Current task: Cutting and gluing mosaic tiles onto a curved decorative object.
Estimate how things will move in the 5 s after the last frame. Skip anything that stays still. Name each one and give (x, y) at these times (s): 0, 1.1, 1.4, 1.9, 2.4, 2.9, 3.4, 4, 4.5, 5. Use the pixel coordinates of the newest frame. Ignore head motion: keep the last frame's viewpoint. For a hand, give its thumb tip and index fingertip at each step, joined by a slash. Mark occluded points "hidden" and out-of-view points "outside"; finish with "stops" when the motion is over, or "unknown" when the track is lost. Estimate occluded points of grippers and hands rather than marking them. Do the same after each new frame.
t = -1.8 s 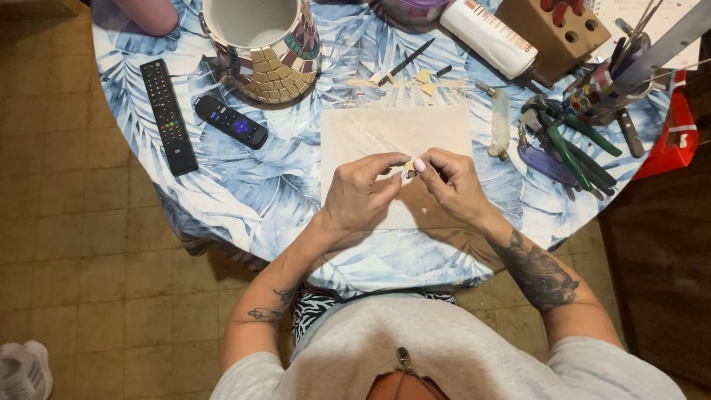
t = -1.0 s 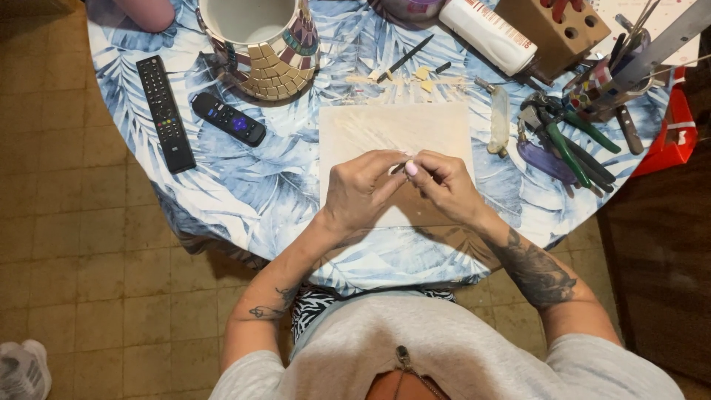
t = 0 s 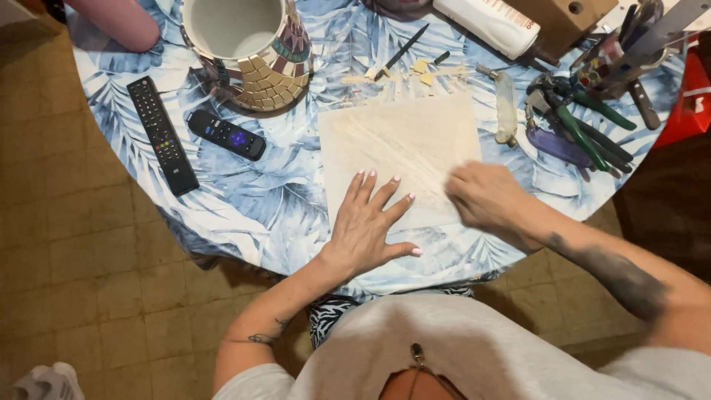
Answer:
small yellow mosaic tile: hidden hidden hidden (428, 169) (428, 169) (429, 169) (417, 179) stops
white glue bottle: (491, 22) (491, 22) (491, 22) (491, 22) (491, 22) (491, 22) (491, 22) (492, 6) (589, 79) (567, 96)
left hand: (423, 254)/(412, 200) (425, 259)/(411, 201) (423, 220)/(417, 181) (425, 178)/(427, 160) (419, 175)/(419, 168) (424, 183)/(423, 168) (420, 184)/(419, 180) (411, 194)/(409, 182) (413, 191)/(410, 180) (416, 191)/(415, 179)
right hand: (443, 191)/(452, 191) (385, 148)/(393, 149) (464, 199)/(474, 200) (434, 166)/(444, 180) (439, 161)/(442, 177) (430, 175)/(437, 173) (443, 141)/(446, 133) (505, 42)/(525, 9) (542, 138)/(576, 56) (487, 169)/(531, 93)

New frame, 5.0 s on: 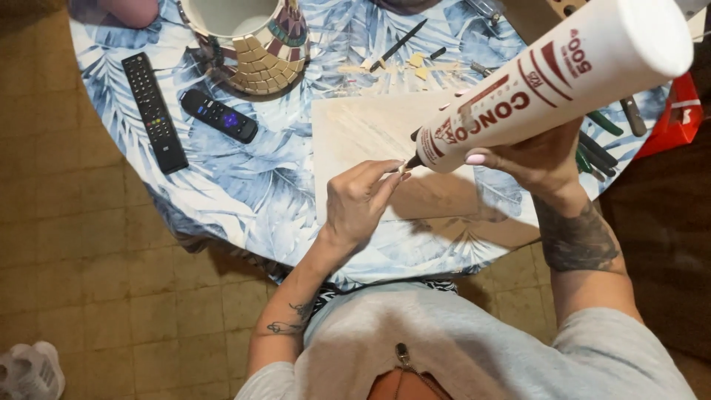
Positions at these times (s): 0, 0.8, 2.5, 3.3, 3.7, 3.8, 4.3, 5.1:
small yellow mosaic tile: (401, 168) (401, 168) (400, 167) (376, 116) (396, 110) (407, 112) (414, 144) (380, 171)
white glue bottle: (550, 83) (541, 91) (506, 34) (493, 29) stops
mosaic-covered pot: (247, 39) (247, 39) (247, 39) (247, 39) (241, 14) (242, 13) (290, 38) (353, 120)
left hand: (402, 175)/(402, 163) (400, 172)/(401, 160) (396, 175)/(397, 168) (376, 126)/(374, 126) (280, 4)/(261, 34) outside/(260, 34) outside (383, 31)/(342, 78)
right hand: (471, 155)/(517, 80) (461, 154)/(521, 83) (489, 53)/(515, 47) (385, 113)/(386, 117) (405, 111)/(405, 101) (417, 112)/(414, 103) (419, 149)/(419, 135) (388, 168)/(386, 163)

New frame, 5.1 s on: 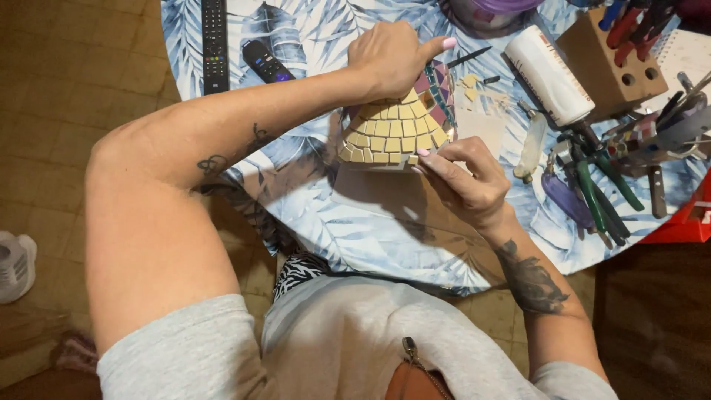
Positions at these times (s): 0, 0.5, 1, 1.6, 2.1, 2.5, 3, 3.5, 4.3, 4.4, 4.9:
right hand: (421, 160)/(423, 152) (421, 152)/(416, 149) (415, 157)/(429, 146) (413, 160)/(425, 153) (418, 166)/(443, 148) (419, 165)/(430, 152) (424, 169)/(439, 156) (419, 160)/(427, 150) stops

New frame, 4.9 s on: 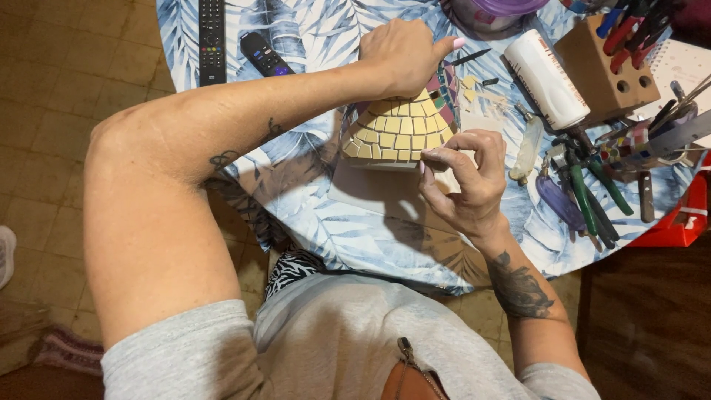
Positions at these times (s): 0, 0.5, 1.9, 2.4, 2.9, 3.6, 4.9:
right hand: (429, 159)/(430, 150) (429, 160)/(431, 150) (427, 165)/(440, 158) (431, 160)/(422, 154) (420, 158)/(430, 152) (419, 157)/(431, 150) (416, 194)/(419, 153)

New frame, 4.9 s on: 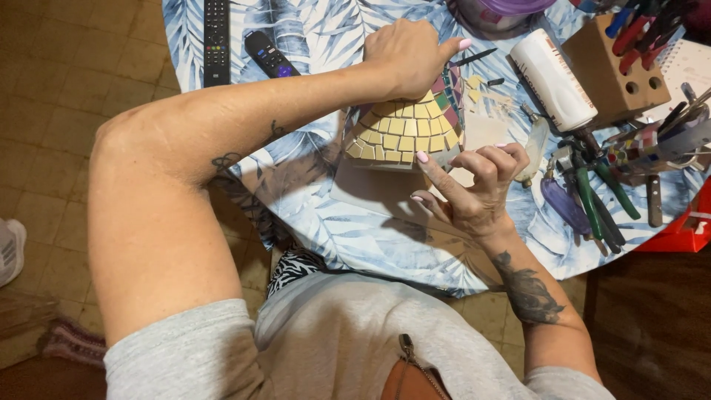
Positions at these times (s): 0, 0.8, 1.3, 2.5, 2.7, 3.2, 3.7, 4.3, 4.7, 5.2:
small yellow mosaic tile: (420, 159) (420, 159) (421, 160) (421, 160) (421, 157) (422, 152) (422, 151) (426, 149) stops
mosaic-covered pot: (405, 111) (406, 110) (405, 113) (418, 102) (421, 100) (420, 102) (421, 105) (422, 105) (409, 105) (406, 104)
left hand: (468, 38)/(421, 76) (469, 37)/(422, 73) (470, 38)/(421, 73) (469, 75)/(411, 64) stops
right hand: (416, 197)/(420, 155) (413, 187)/(421, 157) (420, 197)/(438, 154) (441, 180)/(453, 140) (434, 180)/(437, 145) (430, 170)/(433, 137) (432, 169)/(435, 140) (465, 160)/(477, 147) (433, 182)/(438, 157) (421, 182)/(429, 150)

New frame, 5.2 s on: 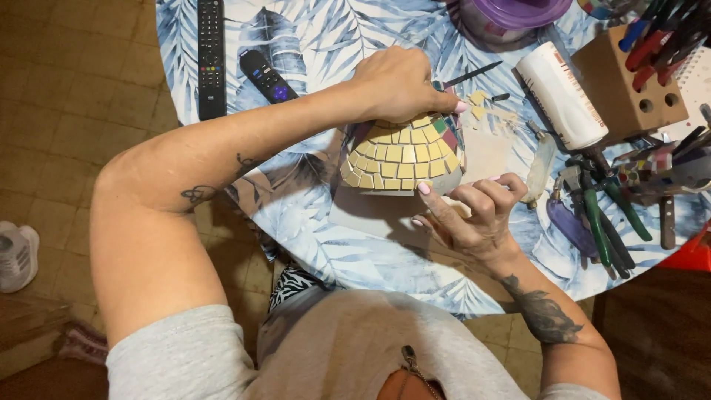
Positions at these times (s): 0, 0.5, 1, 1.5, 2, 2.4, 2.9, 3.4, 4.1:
right hand: (416, 219)/(424, 188) (446, 197)/(459, 185) (426, 192)/(437, 188) (426, 191)/(437, 186) (426, 193)/(433, 184) (426, 192)/(431, 185) (425, 192)/(429, 184) (439, 196)/(451, 185) (407, 229)/(419, 189)

